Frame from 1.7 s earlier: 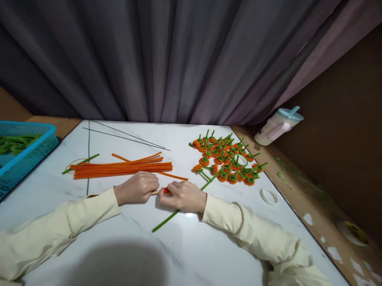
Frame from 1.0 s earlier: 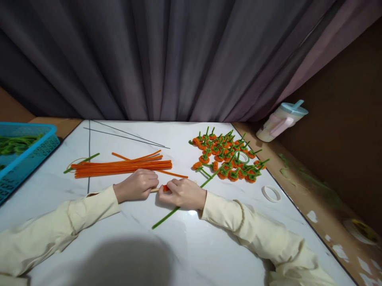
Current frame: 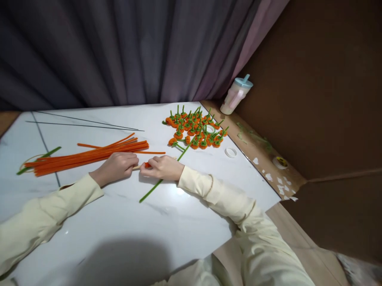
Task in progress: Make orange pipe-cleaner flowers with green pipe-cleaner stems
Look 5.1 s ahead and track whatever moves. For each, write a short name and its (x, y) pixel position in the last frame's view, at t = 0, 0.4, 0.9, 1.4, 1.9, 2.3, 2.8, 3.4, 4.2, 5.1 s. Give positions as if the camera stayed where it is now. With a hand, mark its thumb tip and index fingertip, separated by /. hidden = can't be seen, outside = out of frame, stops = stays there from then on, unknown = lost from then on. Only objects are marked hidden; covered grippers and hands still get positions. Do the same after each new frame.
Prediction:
wooden stick: (137, 168) (138, 167) (142, 166) (141, 167) (141, 161) (143, 160) (141, 159) (144, 161) (141, 156) (153, 168)
coiled orange pipe cleaner: (147, 165) (150, 164) (152, 163) (152, 163) hidden hidden hidden hidden (148, 152) (159, 168)
left hand: (130, 162)/(131, 170) (129, 162)/(132, 168) (132, 163)/(134, 168) (133, 164)/(135, 168) (131, 159)/(139, 161) (139, 160)/(143, 161) (140, 159)/(140, 162) (141, 161)/(140, 164) (139, 155)/(135, 151) (147, 165)/(144, 172)
right hand: (152, 163)/(144, 166) (153, 163)/(146, 166) (152, 164)/(147, 165) (152, 165)/(148, 166) (154, 160)/(148, 162) (158, 159)/(145, 159) (157, 159)/(142, 157) (156, 161)/(149, 162) (157, 153)/(152, 147) (164, 166)/(162, 171)

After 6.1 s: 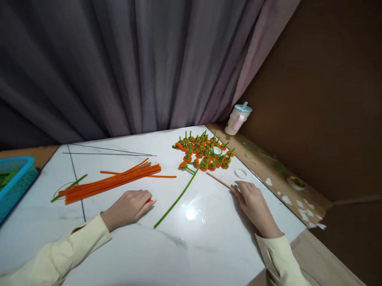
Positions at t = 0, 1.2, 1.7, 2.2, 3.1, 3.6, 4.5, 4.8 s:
coiled orange pipe cleaner: (149, 201) (135, 190) (133, 193) (135, 192) (134, 187) (133, 190) (134, 189) (134, 186)
green pipe cleaner: (180, 197) (183, 153) (180, 153) (161, 158) (159, 160) (157, 163) (154, 169) (152, 170)
left hand: (152, 200)/(146, 204) (144, 174)/(146, 185) (142, 174)/(137, 190) (144, 175)/(142, 192) (142, 172)/(133, 191) (142, 173)/(135, 192) (141, 175)/(145, 185) (141, 174)/(144, 183)
right hand: (232, 188)/(231, 186) (172, 157)/(164, 169) (163, 164)/(159, 174) (152, 166)/(149, 173) (153, 163)/(151, 170) (151, 167)/(149, 175) stops

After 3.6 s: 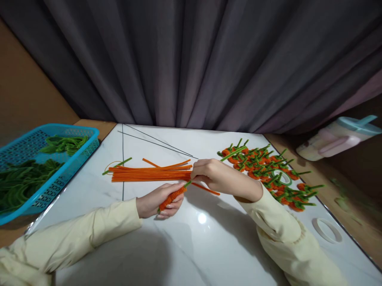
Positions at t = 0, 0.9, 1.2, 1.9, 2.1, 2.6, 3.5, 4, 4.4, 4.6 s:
coiled orange pipe cleaner: (173, 197) (173, 196) (173, 193) (170, 189) (168, 186) (163, 184) (159, 184) (160, 185) (163, 184) (174, 182)
green pipe cleaner: (202, 172) (196, 178) (195, 178) (195, 181) (197, 189) (182, 184) (179, 185) (176, 187) (178, 177) (194, 172)
left hand: (185, 181)/(174, 200) (183, 181)/(185, 196) (183, 180)/(184, 192) (182, 177)/(173, 191) (179, 175)/(172, 186) (175, 172)/(165, 185) (168, 169)/(158, 181) (168, 171)/(160, 183) (170, 165)/(166, 179) (174, 166)/(178, 172)
right hand: (197, 178)/(193, 187) (199, 177)/(193, 186) (196, 179)/(192, 186) (222, 182)/(204, 192) (221, 200)/(204, 215) (178, 230)/(183, 226) (168, 213)/(173, 221) (162, 215)/(164, 222) (168, 206)/(168, 209) (193, 196)/(190, 198)

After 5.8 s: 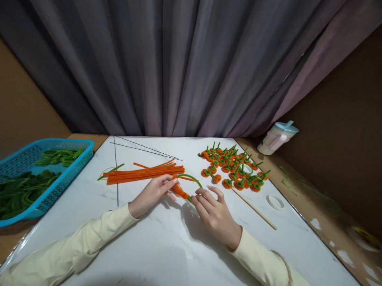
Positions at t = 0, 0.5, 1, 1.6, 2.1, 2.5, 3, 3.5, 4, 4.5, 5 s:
coiled orange pipe cleaner: (178, 189) (176, 185) (182, 189) (184, 190) (185, 194) (185, 196) (186, 198) (191, 193) (186, 196) (186, 197) (188, 201)
green pipe cleaner: (196, 180) (197, 180) (199, 181) (201, 179) (201, 183) (202, 182) (206, 179) (183, 211) (180, 221) (186, 224) (186, 219)
left hand: (180, 180)/(179, 185) (185, 189)/(182, 191) (188, 188)/(190, 194) (187, 183)/(193, 195) (186, 184)/(187, 196) (183, 187)/(188, 196) (182, 196)/(187, 187) (181, 188)/(180, 190) (184, 201)/(188, 196) (185, 198)/(183, 213) (187, 203)/(189, 212)
right hand: (198, 202)/(191, 200) (203, 204)/(193, 205) (200, 209)/(191, 203) (202, 210)/(192, 201) (204, 213)/(195, 205) (206, 209)/(196, 203) (214, 205)/(200, 204) (199, 209)/(197, 211) (199, 207)/(199, 213) (201, 200)/(199, 193) (201, 200)/(193, 195)

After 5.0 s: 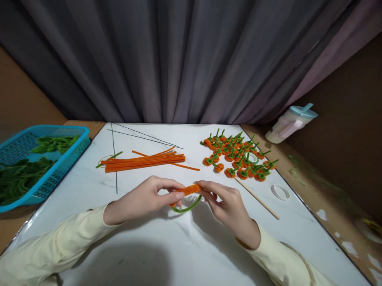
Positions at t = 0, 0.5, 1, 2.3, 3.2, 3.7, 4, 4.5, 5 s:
coiled orange pipe cleaner: (187, 191) (186, 184) (187, 189) (183, 199) (184, 202) (186, 198) (185, 183) (174, 194) (178, 189)
green pipe cleaner: (184, 210) (200, 175) (200, 186) (187, 218) (188, 208) (195, 176) (205, 170) (194, 185) (192, 182)
left hand: (185, 194)/(188, 202) (180, 190)/(186, 186) (178, 194)/(188, 191) (191, 192)/(181, 209) (191, 198)/(182, 213) (176, 196)/(187, 200) (176, 172)/(181, 169) (176, 169)/(176, 182) (176, 164)/(186, 175)
right hand: (201, 190)/(192, 185) (206, 178)/(199, 172) (200, 182)/(203, 169) (197, 195)/(195, 182) (195, 201)/(194, 194) (190, 205)/(196, 211) (197, 200)/(195, 206) (187, 212)/(186, 219) (191, 205)/(191, 208)

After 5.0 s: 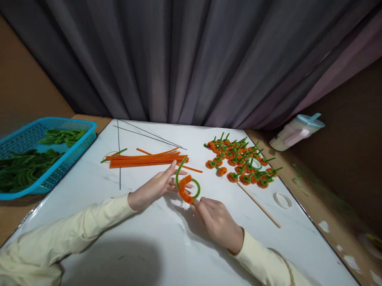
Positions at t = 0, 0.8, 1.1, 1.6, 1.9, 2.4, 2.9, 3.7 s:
coiled orange pipe cleaner: (182, 190) (181, 187) (181, 187) (181, 184) (180, 183) (182, 192) (182, 201) (181, 197)
green pipe cleaner: (196, 184) (195, 182) (192, 186) (190, 186) (184, 187) (183, 196) (176, 201) (174, 197)
left hand: (181, 165)/(190, 176) (184, 177)/(186, 189) (179, 169)/(180, 180) (189, 187)/(184, 194) (184, 184)/(183, 187) (188, 193)/(185, 196) (177, 203)/(180, 210) (178, 199)/(185, 196)
right hand: (194, 206)/(193, 210) (192, 204)/(193, 212) (190, 208)/(191, 213) (194, 206)/(195, 211) (201, 205)/(202, 210) (201, 197)/(197, 192) (192, 182)/(194, 188) (204, 183)/(193, 184)

